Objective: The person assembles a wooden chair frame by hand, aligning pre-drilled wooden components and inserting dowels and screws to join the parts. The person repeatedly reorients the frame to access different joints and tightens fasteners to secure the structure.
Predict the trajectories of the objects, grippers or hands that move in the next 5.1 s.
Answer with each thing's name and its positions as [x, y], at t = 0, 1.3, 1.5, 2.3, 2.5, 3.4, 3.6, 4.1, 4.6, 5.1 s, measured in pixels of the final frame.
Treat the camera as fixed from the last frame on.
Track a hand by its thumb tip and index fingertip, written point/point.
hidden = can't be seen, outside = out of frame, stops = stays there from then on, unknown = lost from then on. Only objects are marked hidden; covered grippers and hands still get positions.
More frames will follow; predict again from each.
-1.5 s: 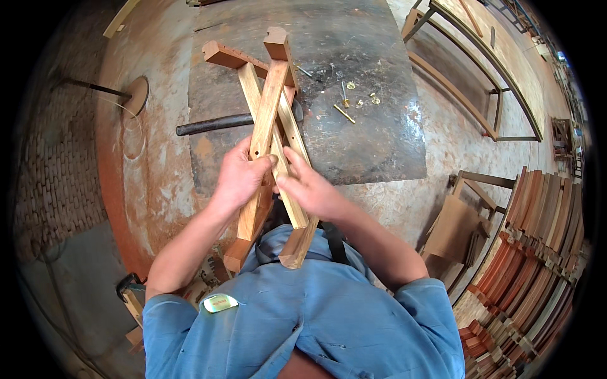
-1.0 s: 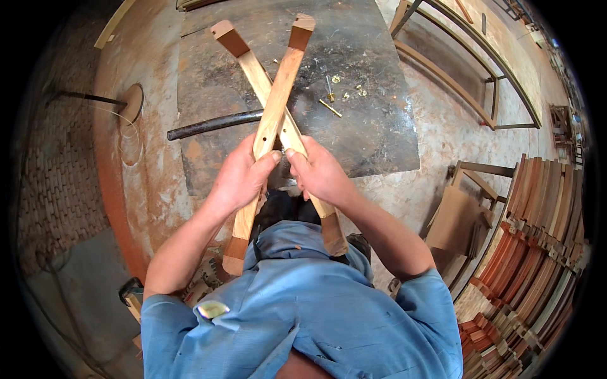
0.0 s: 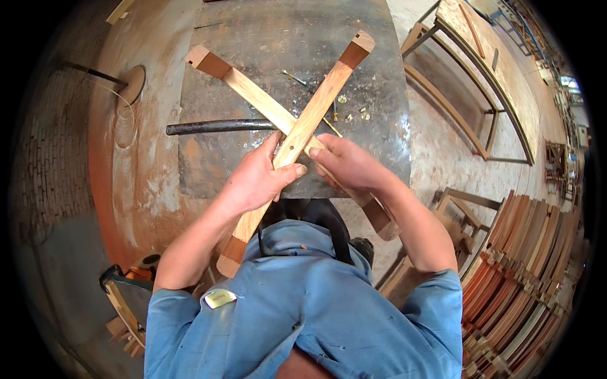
reddish wooden leg frame: [295, 144] [309, 138] [324, 137] [333, 146] [334, 146] [324, 139] [323, 139] [317, 142] stops
pale wooden leg frame: [289, 127] [303, 123] [314, 125] [318, 143] [320, 143] [309, 138] [308, 138] [305, 137] [313, 138] [313, 138]
left hand: [304, 166]/[292, 144] [324, 158]/[315, 152] [337, 155]/[322, 148] [349, 170]/[344, 162] [346, 174]/[338, 166] [336, 166]/[328, 170] [335, 166]/[328, 170] [333, 165]/[326, 168] [332, 158]/[319, 162] [331, 160]/[320, 162]
right hand: [313, 152]/[316, 160] [328, 144]/[333, 157] [336, 145]/[340, 156] [339, 180]/[340, 166] [339, 179]/[337, 166] [335, 177]/[334, 164] [334, 177]/[335, 166] [333, 174]/[330, 161] [341, 138]/[335, 139] [338, 123]/[334, 121]

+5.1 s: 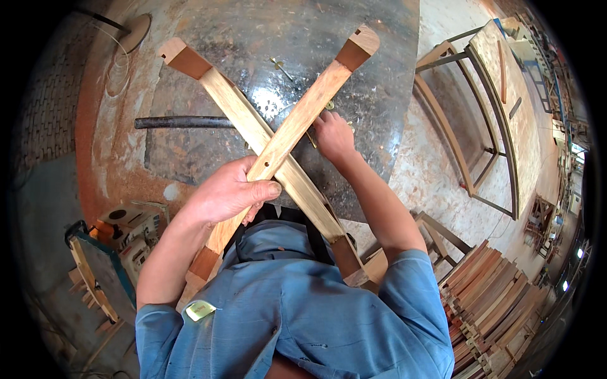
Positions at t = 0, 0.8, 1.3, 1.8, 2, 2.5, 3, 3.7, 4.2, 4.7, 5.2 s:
reddish wooden leg frame: [271, 158] [270, 155] [271, 156] [293, 154] [295, 153] [308, 161] [309, 163] [307, 164] [307, 163] [303, 164] [301, 164]
pale wooden leg frame: [271, 154] [267, 147] [264, 147] [288, 138] [288, 141] [296, 150] stops
long steel bolt with brass head: hidden [377, 147] [313, 175] hidden hidden hidden hidden [359, 168] [322, 170] [306, 175] [300, 178]
left hand: [282, 188]/[274, 181] [278, 184]/[277, 179] [278, 189]/[280, 179] [304, 186]/[295, 183] [304, 181]/[299, 180] [302, 186]/[302, 185] [303, 191]/[305, 182] [301, 190]/[303, 180] [303, 191]/[306, 182] [301, 193]/[303, 183] [299, 191]/[307, 180]
right hand: [320, 127]/[317, 123] [406, 157]/[391, 141] [318, 178]/[316, 173] [313, 186]/[321, 176] [314, 184]/[323, 175] [321, 191]/[327, 182] [321, 196]/[327, 188] [359, 186]/[365, 177] [343, 185]/[343, 168] [319, 187]/[317, 170] [310, 194]/[308, 177]

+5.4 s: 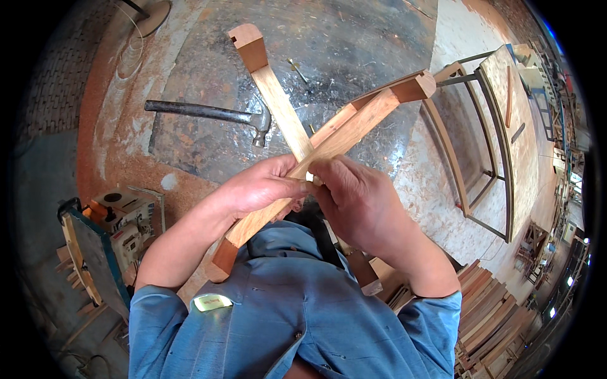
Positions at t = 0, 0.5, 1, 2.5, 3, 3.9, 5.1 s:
long steel bolt with brass head: [311, 177] [312, 180] [309, 172] [321, 175] [351, 162] [341, 206] [338, 206]
left hand: [310, 187]/[315, 178] [306, 184]/[313, 175] [296, 150]/[304, 165] [304, 181]/[314, 169] [302, 185]/[309, 173] [300, 185]/[307, 170] [298, 183]/[303, 166]
right hand: [317, 191]/[321, 175] [315, 190]/[315, 173] [311, 189]/[313, 166] [323, 185]/[322, 165] [362, 170]/[358, 157] [358, 191]/[352, 185] [352, 190]/[345, 184]

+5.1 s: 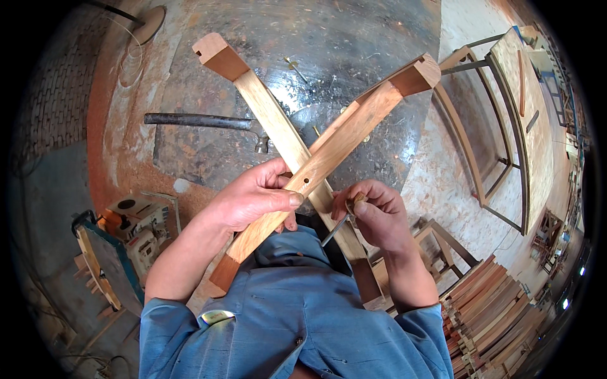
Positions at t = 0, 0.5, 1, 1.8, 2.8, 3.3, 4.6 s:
reddish wooden leg frame: [311, 173] [311, 174] [313, 175] [310, 173] [306, 162] [292, 148] [253, 136]
pale wooden leg frame: [300, 162] [299, 162] [300, 163] [300, 162] [302, 168] [290, 176] [276, 192]
long steel bolt with brass head: [341, 223] [340, 223] [362, 204] [319, 192] [294, 176] [258, 161] [223, 163]
brass rod: [316, 131] [316, 131] [316, 131] [316, 131] [316, 131] [313, 134] [367, 139]
left hand: [298, 199]/[305, 178] [300, 199]/[305, 177] [302, 199]/[305, 177] [302, 200]/[307, 177] [294, 174]/[290, 176] [256, 158]/[257, 157] [180, 166]/[240, 173]
right hand: [356, 205]/[348, 198] [354, 204]/[344, 200] [378, 197]/[375, 187] [321, 206]/[321, 183] [361, 174]/[363, 171] [318, 153]/[323, 148] [363, 157]/[355, 153]

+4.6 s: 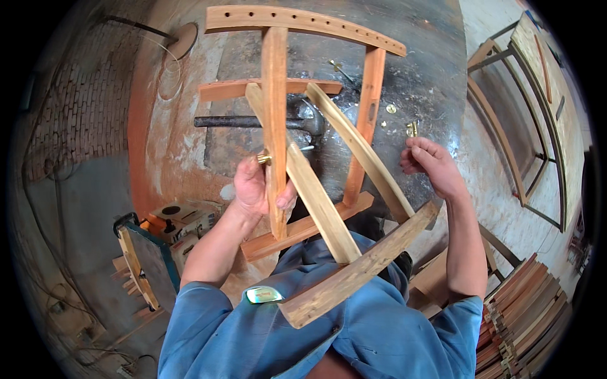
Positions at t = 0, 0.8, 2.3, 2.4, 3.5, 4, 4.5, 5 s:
reddish wooden leg frame: [313, 128] [291, 138] [289, 138] [289, 138] [291, 143] stops
pale wooden leg frame: [337, 180] [306, 168] [300, 162] [301, 162] [298, 161] stops
long steel bolt with brass head: [285, 153] [262, 157] [263, 157] [263, 158] [260, 158] [260, 160] [265, 158] [268, 158]
brass rod: [414, 131] [420, 141] [399, 95] [400, 94] [402, 139] [400, 134] [304, 130] [287, 133]
brass washer: [391, 109] [391, 109] hidden hidden hidden hidden hidden [284, 151]
left hand: [242, 155]/[300, 163] [228, 155]/[273, 154] [233, 158]/[275, 149] [232, 158]/[274, 149] [232, 156]/[269, 149] [230, 154]/[268, 147] [236, 152]/[276, 149] [239, 154]/[279, 153]
right hand: [412, 149]/[404, 147] [417, 153]/[412, 151] [404, 112]/[405, 112] [404, 112]/[405, 112] [400, 155]/[400, 152] [400, 152]/[398, 148] [312, 163]/[304, 149] [292, 152]/[290, 144]

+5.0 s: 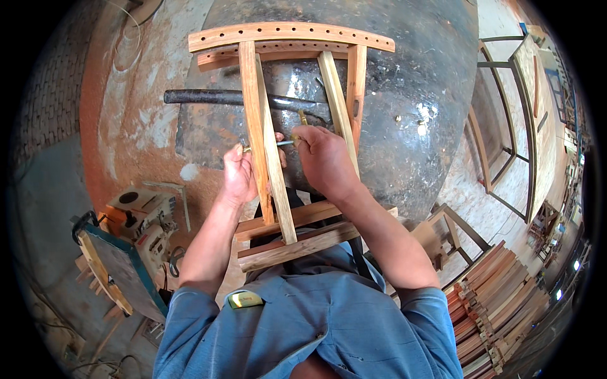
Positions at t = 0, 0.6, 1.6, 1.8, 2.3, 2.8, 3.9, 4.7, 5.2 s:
brass rod: [303, 119] [301, 130] [387, 97] [415, 123] [402, 111] [304, 121] [296, 122] [304, 125] [287, 133]
brass washer: [297, 141] [293, 144] [278, 142] [279, 142] [284, 142] [283, 143] [281, 142] [279, 141] [275, 141]
small brass nut: [397, 118] [397, 118] [397, 118] [397, 118] hidden hidden [287, 141] [287, 140] [282, 140]
right hand: [303, 141]/[299, 131] [294, 146]/[290, 140] [387, 130]/[381, 107] [407, 126]/[404, 116] [401, 118]/[402, 120] [301, 133]/[298, 139] [292, 132]/[292, 145] [309, 134]/[302, 132] [284, 145]/[283, 150]

